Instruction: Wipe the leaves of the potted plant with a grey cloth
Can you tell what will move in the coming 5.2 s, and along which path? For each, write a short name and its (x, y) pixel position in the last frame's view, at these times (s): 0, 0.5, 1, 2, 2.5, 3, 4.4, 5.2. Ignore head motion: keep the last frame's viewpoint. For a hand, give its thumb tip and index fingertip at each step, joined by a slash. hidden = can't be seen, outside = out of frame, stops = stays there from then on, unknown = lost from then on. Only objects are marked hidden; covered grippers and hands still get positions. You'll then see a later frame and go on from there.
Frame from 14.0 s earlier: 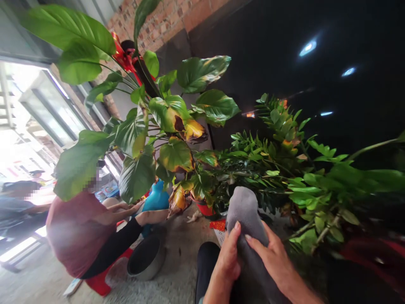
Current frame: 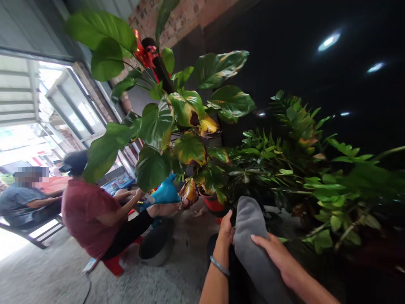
grey cloth: (255, 249) (247, 241) (243, 244) (258, 244) (233, 214) (239, 222) (264, 247) (249, 200)
left hand: (232, 207)/(235, 207) (246, 240)/(246, 237) (241, 244)/(236, 242) (259, 242)/(254, 237) (231, 203)/(223, 200) (235, 209)/(234, 205) (251, 240)/(253, 230) (247, 192)/(245, 190)
right hand: (252, 231)/(249, 232) (253, 251)/(239, 239) unknown

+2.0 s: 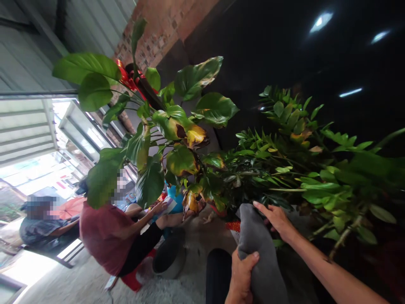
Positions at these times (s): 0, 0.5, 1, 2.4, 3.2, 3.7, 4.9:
grey cloth: (259, 253) (229, 224) (235, 231) (262, 258) (245, 207) (236, 202) (248, 237)
left hand: (259, 252)/(256, 245) (225, 213)/(219, 209) (229, 219)/(230, 214) (248, 252)/(252, 239) (241, 200)/(240, 197) (233, 191)/(233, 188) (241, 220)/(241, 220)
right hand: (255, 204)/(259, 214) (262, 213)/(270, 221) (267, 212)/(276, 220) (269, 215)/(276, 222) stops

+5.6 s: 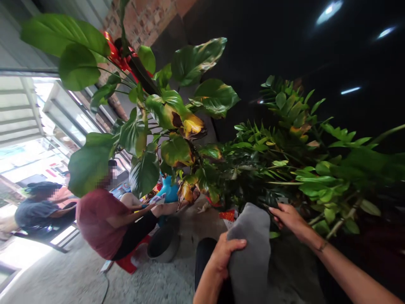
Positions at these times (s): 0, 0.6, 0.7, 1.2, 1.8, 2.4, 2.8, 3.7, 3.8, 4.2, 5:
grey cloth: (252, 252) (255, 251) (227, 213) (247, 228) (234, 192) (218, 199) (238, 245) (248, 234) (256, 246) (255, 211) (244, 218)
left hand: (243, 237)/(244, 231) (247, 242)/(249, 232) (220, 206)/(222, 200) (237, 219)/(240, 207) (229, 187)/(231, 183) (214, 188)/(216, 186) (229, 229)/(230, 224) (237, 211)/(239, 212) (247, 229)/(249, 223) (250, 203)/(248, 198) (235, 215)/(237, 207)

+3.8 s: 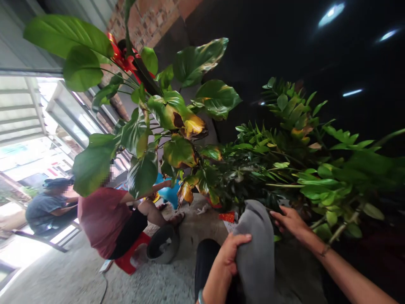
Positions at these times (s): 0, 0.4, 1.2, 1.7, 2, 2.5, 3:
grey cloth: (257, 249) (255, 213) (245, 220) (253, 237) (235, 234) (232, 215) (228, 207)
left hand: (248, 231)/(249, 225) (251, 205)/(249, 200) (236, 217)/(237, 209) (244, 234)/(243, 224) (231, 216)/(229, 216) (225, 202)/(224, 202) (221, 195)/(222, 197)

